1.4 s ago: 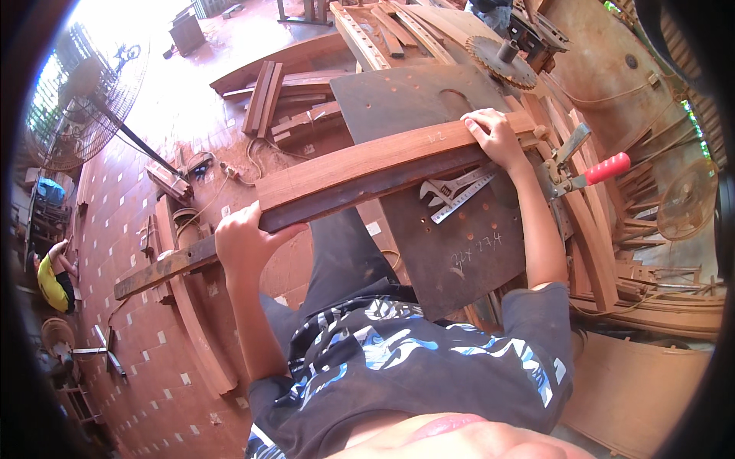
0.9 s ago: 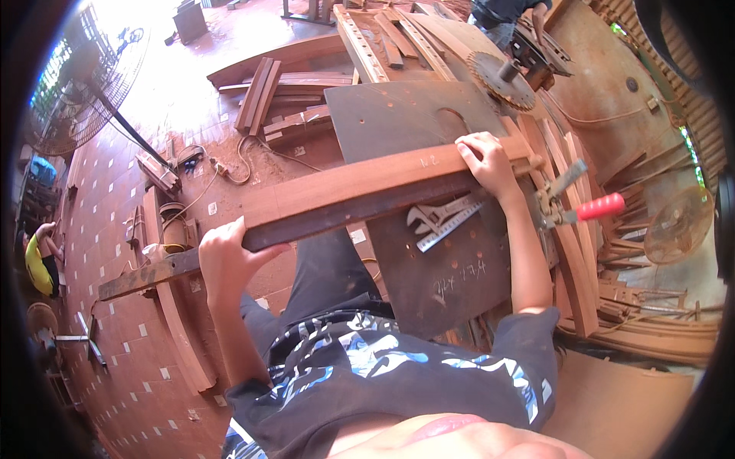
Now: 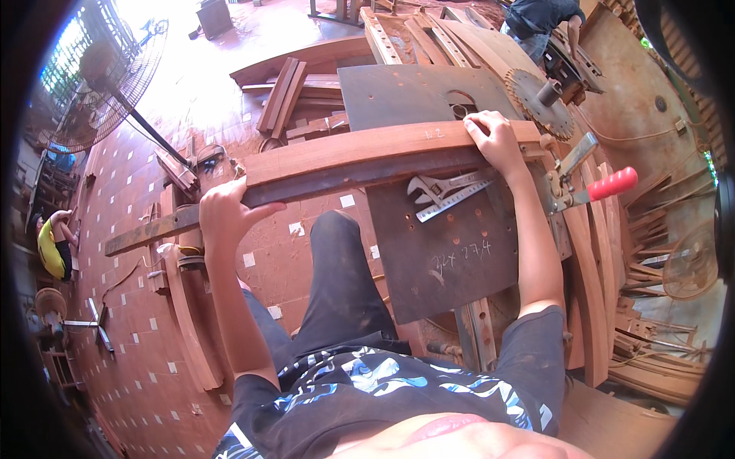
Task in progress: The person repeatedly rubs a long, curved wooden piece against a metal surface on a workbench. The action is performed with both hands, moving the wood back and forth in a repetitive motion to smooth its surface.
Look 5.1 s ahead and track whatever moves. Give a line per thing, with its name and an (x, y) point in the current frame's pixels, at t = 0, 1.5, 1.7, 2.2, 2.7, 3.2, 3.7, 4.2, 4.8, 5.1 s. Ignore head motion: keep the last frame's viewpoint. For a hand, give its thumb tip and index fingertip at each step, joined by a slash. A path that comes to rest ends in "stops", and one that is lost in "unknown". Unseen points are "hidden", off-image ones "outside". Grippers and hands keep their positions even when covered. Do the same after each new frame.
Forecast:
long curved wooden piece: (390, 140) (399, 113) (406, 111) (402, 117) (395, 126) (389, 135) (393, 142) (394, 149) (391, 145) (391, 142)
dark metal sliding table with fence bar and clamp: (436, 189) (433, 176) (441, 174) (439, 178) (439, 181) stops
left hand: (286, 207)/(240, 199) (270, 179)/(223, 152) (277, 176)/(227, 149) (277, 182)/(238, 169) (285, 192)/(244, 185) (290, 199)/(247, 188) (288, 206)/(244, 197) (289, 216)/(240, 214) (288, 214)/(238, 212) (288, 209)/(240, 203)
right hand: (469, 123)/(469, 119) (464, 99)/(464, 96) (469, 99)/(469, 92) (470, 104)/(470, 98) (465, 111)/(465, 105) (466, 121)/(466, 118) (463, 129)/(465, 125) (465, 137)/(467, 130) (464, 134)/(466, 127) (466, 130)/(468, 123)

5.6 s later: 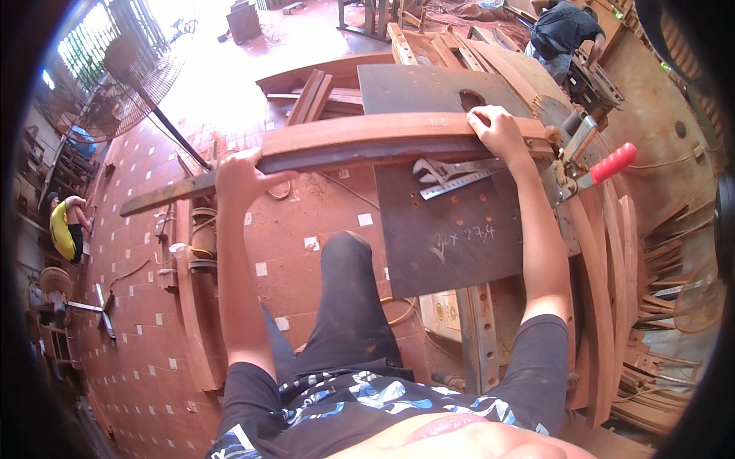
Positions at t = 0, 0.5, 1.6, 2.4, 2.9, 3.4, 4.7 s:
long curved wooden piece: (402, 125) (411, 121) (410, 112) (408, 124) (398, 131) stops
left hand: (298, 178)/(257, 160) (293, 170)/(256, 155) (289, 162)/(253, 144) (302, 177)/(264, 160) (308, 185)/(263, 172) (302, 196)/(256, 189) (302, 190)/(252, 183)

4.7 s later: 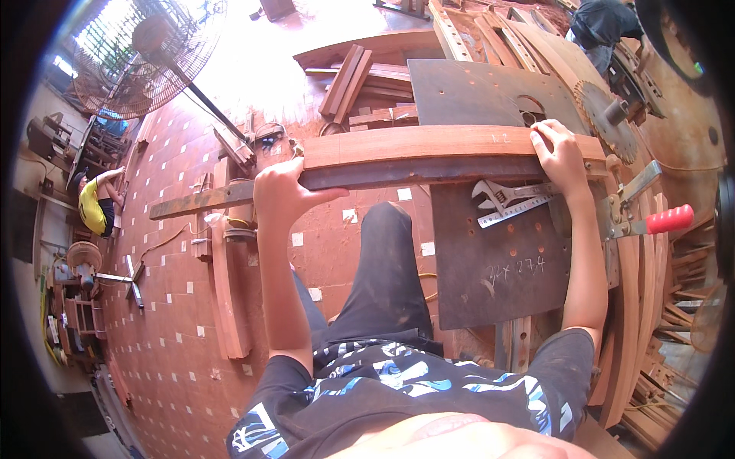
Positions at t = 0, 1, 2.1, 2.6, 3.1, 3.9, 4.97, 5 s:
long curved wooden piece: (452, 141) (459, 125) (463, 107) (466, 121) (457, 131) (457, 147) (454, 144) (454, 141)
dark metal sliding table with fence bar and clamp: (498, 190) (496, 186) (497, 162) (501, 174) (501, 185) stops
left hand: (348, 195)/(293, 185) (341, 175)/(294, 143) (340, 152)/(291, 121) (349, 167)/(301, 140) (347, 183)/(300, 160) (346, 205)/(302, 190) (351, 199)/(301, 188) (351, 197)/(301, 186)
right hand: (536, 134)/(536, 129) (532, 119)/(532, 112) (532, 109)/(536, 105) (530, 115)/(533, 109) (532, 126)/(533, 121) (531, 140)/(533, 132) stops

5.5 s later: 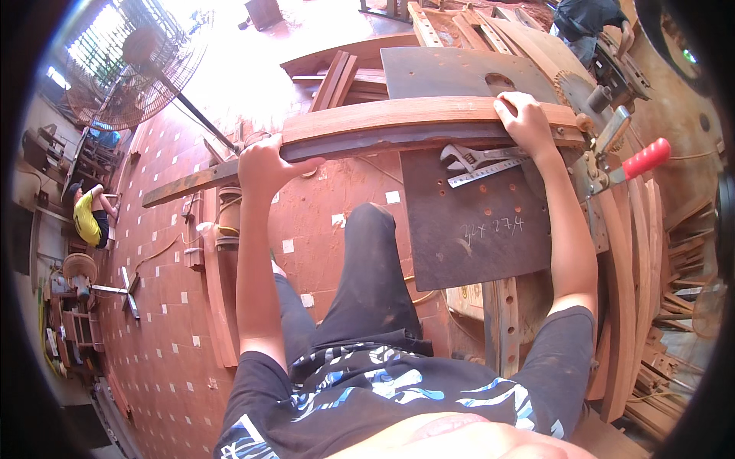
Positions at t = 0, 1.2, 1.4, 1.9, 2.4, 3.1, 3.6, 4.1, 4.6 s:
long curved wooden piece: (427, 111) (433, 87) (436, 85) (440, 87) (435, 95) (443, 155) (432, 221) (426, 253) (417, 225)
dark metal sliding table with fence bar and clamp: (469, 161) (475, 145) (474, 145) (477, 143) (478, 149) (492, 211) (489, 277) (483, 300) (475, 280)
left hand: (323, 163)/(280, 148) (315, 139)/(279, 106) (313, 135)/(281, 109) (318, 134)/(277, 138) (324, 142)/(287, 129) (324, 209)/(283, 155) (321, 278)/(269, 252) (319, 311)/(267, 274) (291, 232)/(267, 247)
right hand: (499, 102)/(503, 97) (501, 80)/(498, 82) (503, 78)/(503, 81) (499, 80)/(497, 71) (502, 88)/(501, 81) (522, 147)/(523, 135) (519, 227)/(536, 191) (524, 252)/(541, 215) (522, 230)/(536, 192)

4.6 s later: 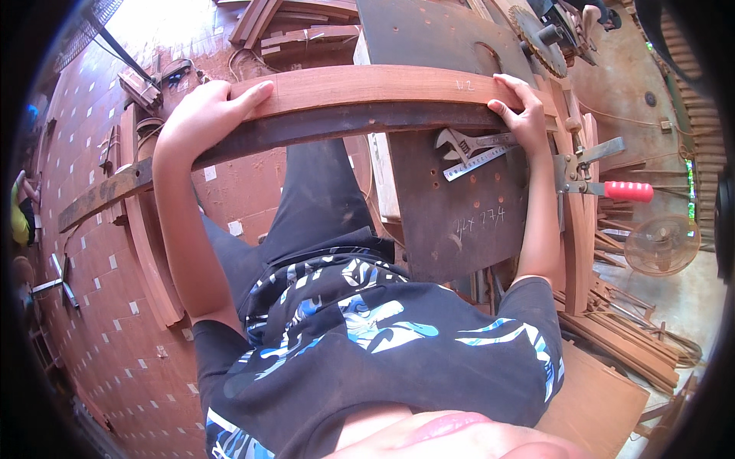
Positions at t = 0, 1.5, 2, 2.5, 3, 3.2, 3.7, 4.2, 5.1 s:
long curved wooden piece: (402, 83) (381, 75) (383, 77) (381, 75) (385, 78) (388, 82) (384, 84) (386, 90) (417, 87)
left hand: (268, 87)/(227, 119) (265, 85)/(250, 75) (269, 91)/(259, 83) (267, 86)/(255, 55) (272, 100)/(252, 64) (271, 106)/(251, 68) (268, 113)/(254, 74) (267, 102)/(255, 86) (293, 107)/(255, 62)
right hand: (487, 104)/(498, 77) (505, 99)/(517, 79) (514, 98)/(521, 82) (513, 93)/(517, 82) (510, 94)/(511, 84) (508, 96)/(510, 83) (502, 102)/(511, 80) (511, 95)/(510, 84) (496, 87)/(497, 73)

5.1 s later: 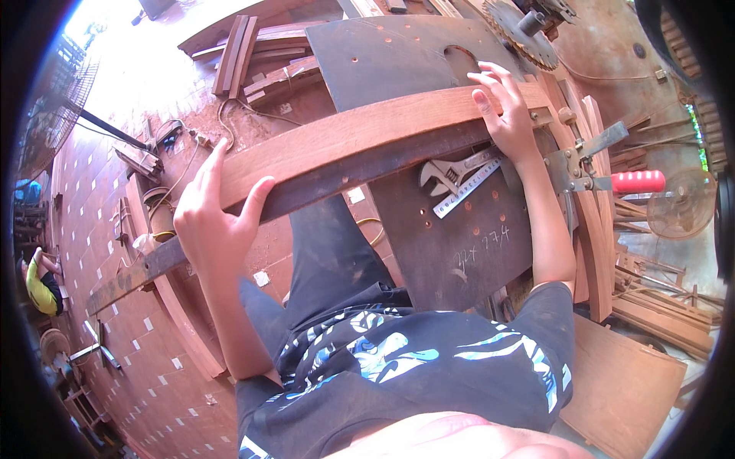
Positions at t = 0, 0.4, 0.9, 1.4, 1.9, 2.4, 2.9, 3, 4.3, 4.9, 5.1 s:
long curved wooden piece: (388, 122) (366, 59) (341, 8) outside outside outside (333, 24) (340, 26) (342, 58) stops
dark metal sliding table with fence bar and clamp: (442, 168) (421, 109) (388, 45) (373, 19) (366, 15) (376, 25) (390, 55) (399, 59) (404, 78) (406, 83) (403, 85)
left hand: (271, 178)/(222, 142) (225, 95)/(208, 76) (200, 25)/(181, 42) (216, 4)/(199, 11) (222, 5)/(204, 15) (226, 14)/(202, 37) (228, 39)/(197, 59) (230, 41)/(206, 68) (213, 98)/(185, 123) (219, 102)/(189, 125) (219, 99)/(189, 124)
right hand: (474, 94)/(471, 77) (444, 40)/(441, 31) outside outside outside outside (409, 6)/(412, 6) (417, 9)/(419, 8) (431, 44)/(435, 31) (437, 44)/(438, 32) (439, 42)/(439, 34)

